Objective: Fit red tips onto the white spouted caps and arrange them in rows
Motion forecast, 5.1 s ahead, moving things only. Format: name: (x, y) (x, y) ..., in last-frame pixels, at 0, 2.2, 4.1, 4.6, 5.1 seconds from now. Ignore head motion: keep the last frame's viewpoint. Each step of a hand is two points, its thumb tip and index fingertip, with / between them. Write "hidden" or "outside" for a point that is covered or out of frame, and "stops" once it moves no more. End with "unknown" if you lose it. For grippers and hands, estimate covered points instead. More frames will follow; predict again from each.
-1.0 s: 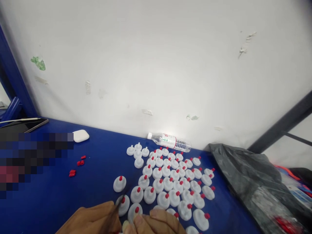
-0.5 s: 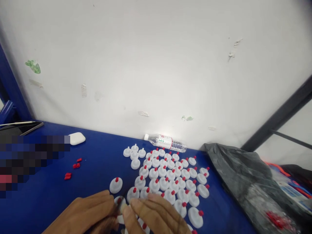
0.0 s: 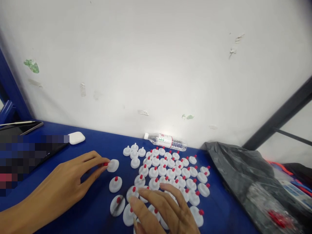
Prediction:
white spouted cap with red tip: (113, 165) (130, 180) stops
white spouted cap: (135, 162) (143, 198) (143, 204) (128, 182) (115, 164)
left hand: (107, 166)/(109, 163) (136, 191)/(131, 202) unknown
right hand: (149, 213)/(132, 201) (154, 215)/(151, 187) (140, 216)/(140, 189) unknown

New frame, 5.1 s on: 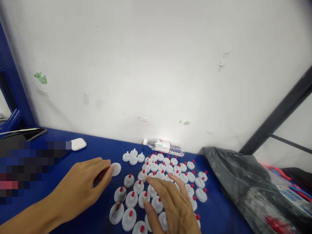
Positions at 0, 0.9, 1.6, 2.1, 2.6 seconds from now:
white spouted cap: (116, 169) (133, 174) stops
white spouted cap: (126, 157) (126, 157) (135, 182) (144, 205) (144, 205)
left hand: (112, 166)/(101, 183) (116, 168)/(127, 159) (126, 178)/(122, 186) (87, 158)/(89, 161) (79, 162)/(78, 168)
right hand: (152, 198)/(144, 179) (155, 202)/(141, 197) (142, 213)/(143, 181) (144, 211)/(140, 190) (141, 211)/(138, 192)

